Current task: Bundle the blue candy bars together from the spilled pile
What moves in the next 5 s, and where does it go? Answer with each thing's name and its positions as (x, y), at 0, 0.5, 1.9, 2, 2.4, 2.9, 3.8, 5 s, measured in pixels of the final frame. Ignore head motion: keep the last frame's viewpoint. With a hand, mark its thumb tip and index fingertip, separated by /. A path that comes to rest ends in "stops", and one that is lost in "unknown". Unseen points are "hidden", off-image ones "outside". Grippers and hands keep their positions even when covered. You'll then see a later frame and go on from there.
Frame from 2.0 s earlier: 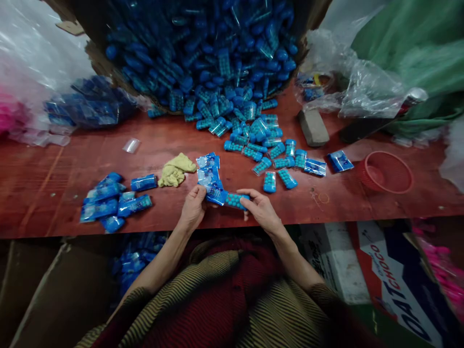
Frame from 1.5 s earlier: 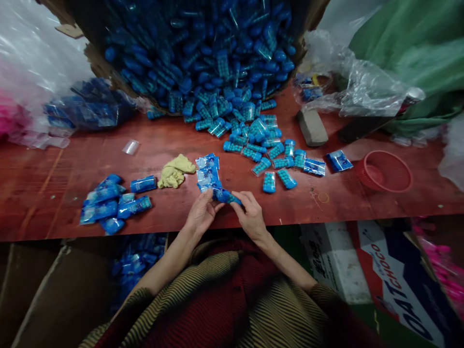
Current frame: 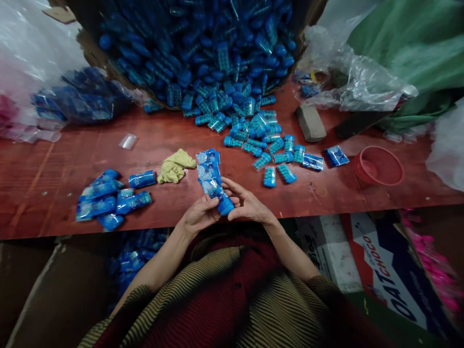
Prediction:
blue candy bottle: (224, 203) (226, 202) (141, 164) stops
blue printed wrapper sleeve: (220, 196) (223, 199) (139, 164) stops
blue candy bottle: (270, 177) (270, 177) (270, 177) (270, 177) (270, 177) (270, 177) (270, 177) (245, 184)
left hand: (223, 199)/(227, 191) (226, 198)/(229, 193) (195, 191)/(200, 190) (202, 191)/(203, 190) (210, 186)/(207, 186) (214, 187)/(211, 188) (221, 186)/(218, 192) (213, 184)/(211, 194)
right hand: (226, 221)/(218, 178) (231, 217)/(221, 179) (218, 184)/(218, 182) (219, 182)/(219, 182) (215, 189)/(216, 190) (214, 187)/(219, 193) (222, 183)/(225, 193) (243, 185)/(240, 181)

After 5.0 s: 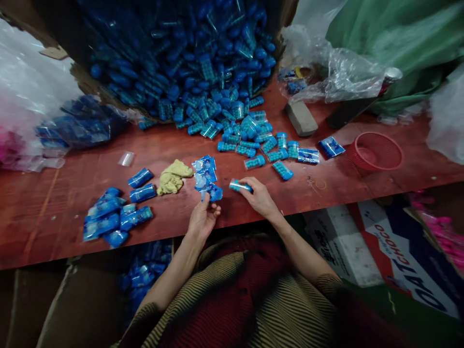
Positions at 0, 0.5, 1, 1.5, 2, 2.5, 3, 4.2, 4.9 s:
blue candy bottle: (241, 187) (249, 184) (249, 184) (249, 184) (244, 183) (238, 194) (236, 195) (230, 197) (225, 202)
left hand: (210, 190)/(210, 200) (219, 195)/(217, 196) (212, 194)/(213, 201) (214, 196)/(212, 204) (209, 194)/(212, 202) (209, 193)/(211, 201) (210, 197)/(211, 200) (213, 194)/(212, 196) (214, 195)/(216, 189)
right hand: (241, 188)/(237, 184) (226, 188)/(225, 179) (232, 180)/(227, 178) (227, 198)/(223, 178) (240, 185)/(240, 171) (240, 194)/(234, 186) (237, 195)/(232, 186) (230, 201)/(227, 189) (227, 208)/(227, 190)

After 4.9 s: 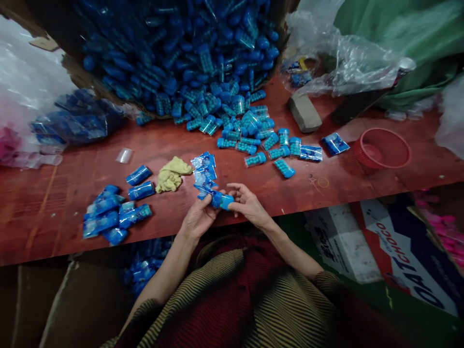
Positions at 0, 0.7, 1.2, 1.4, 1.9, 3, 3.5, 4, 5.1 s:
blue candy bottle: (139, 175) (139, 175) (139, 175) (139, 175) (139, 175) (139, 175) (139, 175) (139, 175) (124, 178)
blue printed wrapper sleeve: (138, 176) (138, 176) (138, 176) (138, 176) (138, 176) (138, 176) (138, 176) (138, 176) (123, 179)
blue candy bottle: (224, 201) (222, 199) (222, 205) (223, 205) (223, 204) (221, 200) (199, 198) hidden hidden
blue printed wrapper sleeve: (216, 198) (216, 196) (217, 199) (218, 199) (218, 200) (217, 198) (197, 197) hidden hidden
left hand: (213, 193)/(215, 187) (216, 194)/(217, 186) (220, 200)/(222, 194) (222, 201)/(226, 194) (224, 200)/(227, 195) (223, 198)/(224, 194) (201, 203)/(196, 195) (130, 181)/(122, 168) (115, 185)/(121, 175)
right hand: (225, 207)/(226, 189) (224, 205)/(224, 186) (227, 214)/(217, 186) (229, 213)/(217, 187) (231, 211)/(218, 188) (226, 207)/(220, 192) (202, 204)/(202, 201) (148, 224)/(139, 197) (115, 204)/(119, 182)

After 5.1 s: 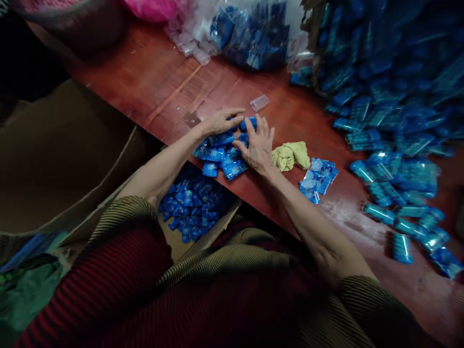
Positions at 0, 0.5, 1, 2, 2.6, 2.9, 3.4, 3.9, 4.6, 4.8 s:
blue printed wrapper sleeve: hidden hidden hidden hidden hidden (303, 167) (328, 192) (320, 197) (325, 200) (331, 205)
pile of wrapped blue candy bottles: (223, 153) (210, 173) hidden hidden hidden hidden hidden hidden hidden hidden
yellow cloth: (291, 156) (291, 156) (291, 156) (291, 150) (296, 149) (299, 151) (300, 158) stops
left hand: (240, 124)/(244, 117) (211, 153)/(214, 147) unknown
right hand: (232, 142)/(242, 123) (203, 160)/(211, 147) (198, 178)/(193, 168) (298, 186)/(309, 167) (314, 167)/(305, 156) (305, 164)/(298, 162) (330, 190)/(326, 192) (333, 196)/(322, 199) (336, 194)/(325, 204) (341, 199)/(324, 211)

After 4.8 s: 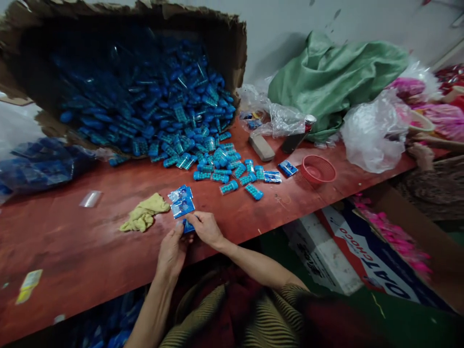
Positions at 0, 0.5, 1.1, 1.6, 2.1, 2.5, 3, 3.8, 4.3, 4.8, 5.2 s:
blue candy bottle: (229, 187) (225, 195) (219, 204) (217, 205) (214, 220) (209, 221) (201, 227) (198, 232) (192, 232) (190, 235) (192, 238)
blue printed wrapper sleeve: (187, 223) (188, 233) (189, 234) (187, 238) (188, 232) (183, 232) (187, 232) (185, 234) (180, 230) (179, 229) (185, 231)
left hand: (186, 225)/(187, 225) (182, 227)/(181, 231) (184, 228)/(188, 232) (182, 229)/(182, 238) (181, 226)/(182, 233) (174, 227)/(178, 234) (178, 228)/(184, 232) (176, 229)/(178, 233) (181, 227)/(179, 229) (186, 226)/(184, 227) (189, 232)/(191, 224)
right hand: (185, 215)/(191, 229) (218, 198)/(218, 196) (194, 233)/(185, 217) (219, 210)/(213, 200) (214, 214)/(211, 205) (211, 226)/(206, 216) (202, 232)/(194, 221) (201, 238)/(191, 230) (196, 237)/(188, 225) (196, 238)/(186, 229) (198, 247)/(193, 214)

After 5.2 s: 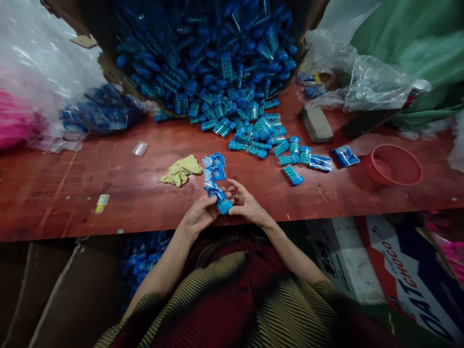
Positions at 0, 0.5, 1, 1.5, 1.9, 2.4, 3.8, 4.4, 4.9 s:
blue candy bottle: (223, 203) (229, 202) (231, 201) (231, 199) (230, 197) (232, 195) (229, 196) (127, 200) (127, 200)
blue printed wrapper sleeve: (215, 194) (224, 195) (227, 197) (227, 196) (226, 194) (228, 192) (226, 195) (125, 201) (125, 201)
left hand: (219, 196)/(221, 189) (227, 198)/(231, 193) (230, 203)/(233, 189) (232, 200)/(234, 195) (230, 200)/(233, 195) (234, 200)/(236, 191) (232, 200)/(233, 200) (144, 210)/(157, 204) (191, 173)/(176, 162)
right hand: (226, 212)/(225, 181) (230, 208)/(225, 181) (233, 212)/(225, 181) (233, 211)/(223, 180) (231, 211)/(223, 175) (233, 210)/(227, 177) (228, 205)/(223, 195) (199, 185)/(195, 176) (224, 174)/(221, 167)

